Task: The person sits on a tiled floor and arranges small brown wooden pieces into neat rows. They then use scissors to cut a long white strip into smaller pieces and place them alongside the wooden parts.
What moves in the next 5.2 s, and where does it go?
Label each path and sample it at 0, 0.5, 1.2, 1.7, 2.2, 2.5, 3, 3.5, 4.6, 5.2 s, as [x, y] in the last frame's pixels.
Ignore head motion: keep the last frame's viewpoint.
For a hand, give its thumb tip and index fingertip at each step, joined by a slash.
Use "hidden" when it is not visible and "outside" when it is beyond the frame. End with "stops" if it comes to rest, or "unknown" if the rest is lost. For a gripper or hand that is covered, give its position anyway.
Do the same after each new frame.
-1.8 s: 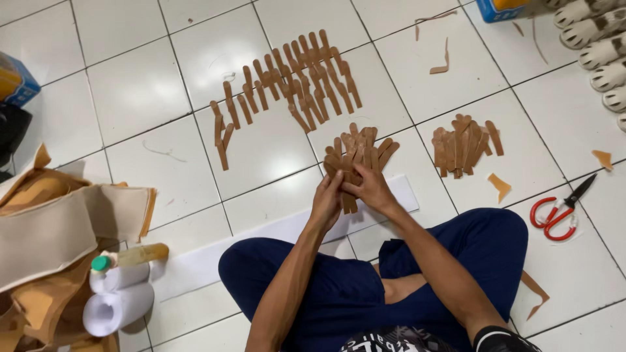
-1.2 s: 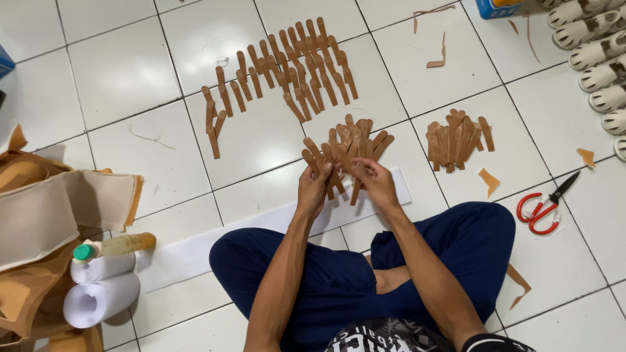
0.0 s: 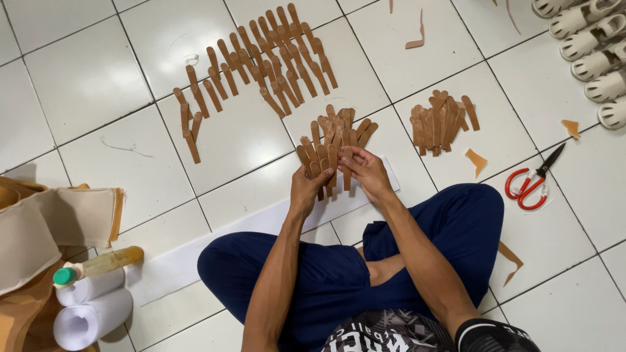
fanned bunch of brown strips: [319, 161] [369, 112] [294, 109] [323, 103] [343, 102] [362, 111] [348, 137] hidden hidden hidden
brown rounded strip: [347, 169] [441, 83] [398, 81] hidden hidden hidden hidden hidden hidden hidden
small bunch of brown strips: hidden hidden hidden hidden hidden hidden hidden hidden [285, 114] [271, 186]
left hand: [332, 169]/[327, 167] [373, 119]/[369, 113] [304, 107]/[307, 104] [326, 97]/[333, 97] [343, 102]/[353, 107] [360, 120]/[367, 126] [351, 133]/[339, 127] [319, 158]/[302, 182] [291, 118]/[286, 123] [266, 176]/[274, 184]
right hand: [346, 157]/[343, 147] [437, 78]/[437, 73] [325, 103]/[333, 95] [341, 127]/[345, 111] [358, 114]/[361, 111] [371, 116]/[370, 113] [438, 127]/[448, 122] [342, 147]/[351, 138] [298, 120]/[311, 114] [289, 183]/[288, 179]

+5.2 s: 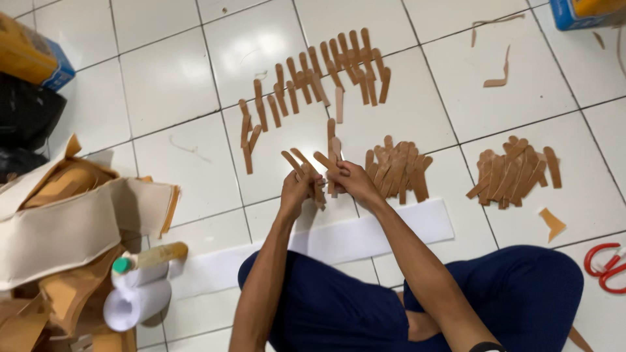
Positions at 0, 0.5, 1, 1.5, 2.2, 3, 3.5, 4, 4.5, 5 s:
small bunch of brown strips: [311, 176] [310, 191] [304, 189] [311, 189] [329, 185] [361, 185] [372, 186] [401, 212] [447, 228] [540, 177]
brown rounded strip: [292, 163] [291, 184] [295, 186] [306, 184] stops
left hand: [307, 164]/[314, 175] [317, 191]/[326, 195] [308, 186]/[308, 182] [321, 190]/[322, 189] [338, 183]/[304, 165] [370, 182]/[370, 188] [375, 181]/[383, 178] [403, 208]/[405, 215] [440, 226]/[441, 235] [401, 214]/[394, 208]
right hand: [329, 174]/[329, 171] [325, 198]/[325, 194] [336, 171]/[341, 163] [342, 192]/[351, 186] [356, 209]/[361, 200] [403, 182]/[407, 178] [404, 179]/[400, 176] [407, 196]/[405, 187] [450, 220]/[450, 212] [557, 172]/[574, 171]

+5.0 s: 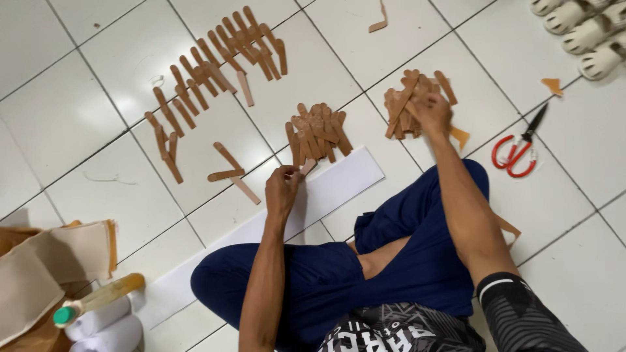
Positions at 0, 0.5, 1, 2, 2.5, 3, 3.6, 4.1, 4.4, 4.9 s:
pile of brown strips: [318, 132] [318, 132] [318, 132] [318, 132] [318, 132] [318, 132] [318, 132] [318, 132] [318, 132] [274, 133]
brown rounded strip: [226, 175] [226, 175] [226, 175] [242, 153] hidden hidden hidden hidden hidden hidden
brown rounded strip: [228, 156] [228, 156] [228, 156] [251, 148] hidden hidden hidden hidden hidden hidden
pale tan strip: [246, 191] [246, 191] [246, 191] [246, 191] [246, 191] [234, 182] [278, 169] [292, 144] hidden hidden
left hand: [300, 171]/[295, 169] [295, 171]/[295, 170] [241, 181]/[219, 183] [240, 158]/[239, 158] [318, 173]/[303, 149] [237, 177]/[228, 174] [278, 174]/[276, 167] [290, 156]/[287, 149] [285, 154]/[281, 148] [277, 153]/[263, 140]
right hand: [412, 97]/[425, 93] [319, 158]/[321, 149] [335, 137]/[337, 134] [301, 167]/[303, 167] [314, 161]/[316, 162] [405, 101]/[417, 99] [319, 161]/[319, 158] [322, 139]/[323, 132] [338, 125]/[342, 123] [285, 123]/[289, 120]

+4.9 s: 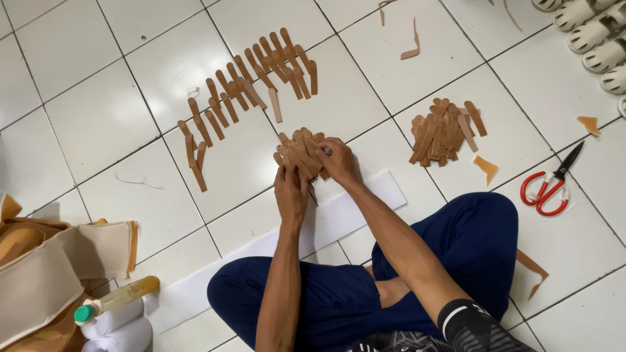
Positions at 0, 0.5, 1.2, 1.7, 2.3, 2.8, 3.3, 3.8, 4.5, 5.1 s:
pile of brown strips: [302, 154] [301, 157] [304, 157] [292, 165] stops
brown rounded strip: hidden hidden hidden hidden hidden hidden [297, 66] [323, 114] stops
left hand: [305, 177]/[293, 163] [314, 179]/[309, 169] [303, 183]/[299, 177] [280, 119]/[271, 111] [264, 95]/[256, 82] [292, 80]/[274, 67] [321, 83]/[310, 61] [347, 163]/[340, 152] [343, 137]/[340, 133] [297, 210]/[300, 197]
right hand: [317, 149]/[321, 146] [404, 134]/[405, 127] [458, 138]/[461, 131] [316, 112]/[335, 90] [283, 82]/[279, 63] [336, 134]/[355, 106] [342, 131]/[356, 107] [372, 144]/[386, 124] [348, 136]/[357, 142] [386, 150]/[384, 154]

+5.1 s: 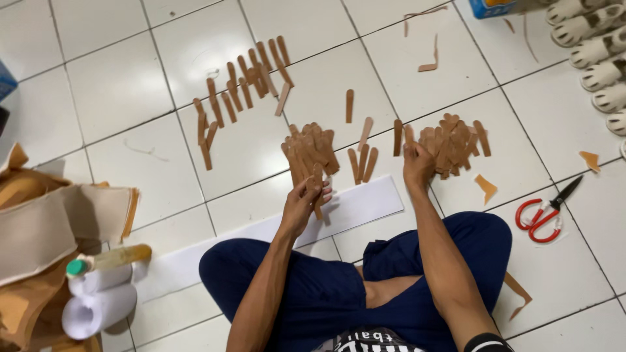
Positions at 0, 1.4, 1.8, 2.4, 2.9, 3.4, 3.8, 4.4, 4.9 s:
pile of brown strips: [310, 151] [287, 146] [288, 149] stops
brown rounded strip: hidden [311, 160] [384, 174] [372, 167] [386, 169] [373, 157] [393, 168] [386, 169] [388, 173]
brown rounded strip: [371, 164] [371, 164] [371, 164] [371, 164] [371, 164] [362, 159] [384, 164] [379, 163] [382, 170]
left hand: [316, 186]/[320, 176] [290, 168]/[284, 154] [298, 168]/[284, 157] [367, 120]/[363, 120] [344, 163]/[338, 156] [358, 160]/[340, 145] [360, 154]/[349, 152] [364, 155]/[357, 155] [376, 161]/[373, 167]
right hand: [405, 145]/[402, 149] [306, 164]/[307, 161] [382, 173]/[382, 168] [369, 170]/[366, 171] [388, 164]/[385, 163] [363, 163]/[373, 163] [387, 160]/[384, 159] [381, 165]/[379, 158] [382, 170]/[386, 159]

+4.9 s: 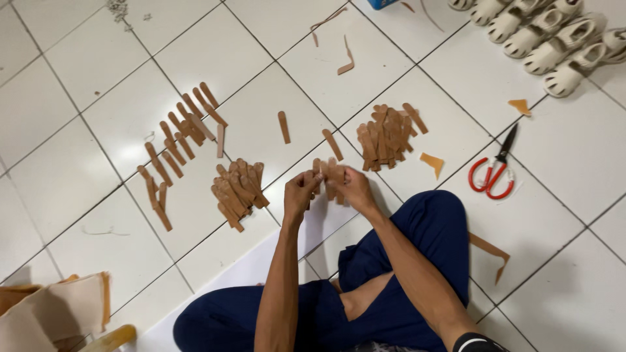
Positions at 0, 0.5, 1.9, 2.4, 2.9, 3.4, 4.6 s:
pile of brown strips: [239, 192] [239, 192] [239, 192] [239, 192] [226, 188] [236, 185] [219, 196]
pale tan strip: [220, 141] [220, 141] [220, 141] [220, 141] [220, 141] [213, 124] [303, 165]
brown rounded strip: [284, 127] [284, 127] [297, 126] hidden hidden hidden hidden
brown rounded strip: [333, 145] [333, 145] [359, 151] [365, 147] hidden hidden hidden
left hand: [317, 175]/[319, 181] [316, 167]/[309, 173] [291, 134]/[290, 131] [256, 200]/[241, 190] [212, 189]/[205, 184] [225, 205]/[208, 195] [229, 191]/[208, 170]
right hand: [327, 181]/[329, 169] [342, 150]/[348, 135] [352, 155]/[352, 149] [358, 159]/[370, 148] [216, 162]/[225, 142] [194, 123]/[212, 126] [292, 170]/[294, 165]

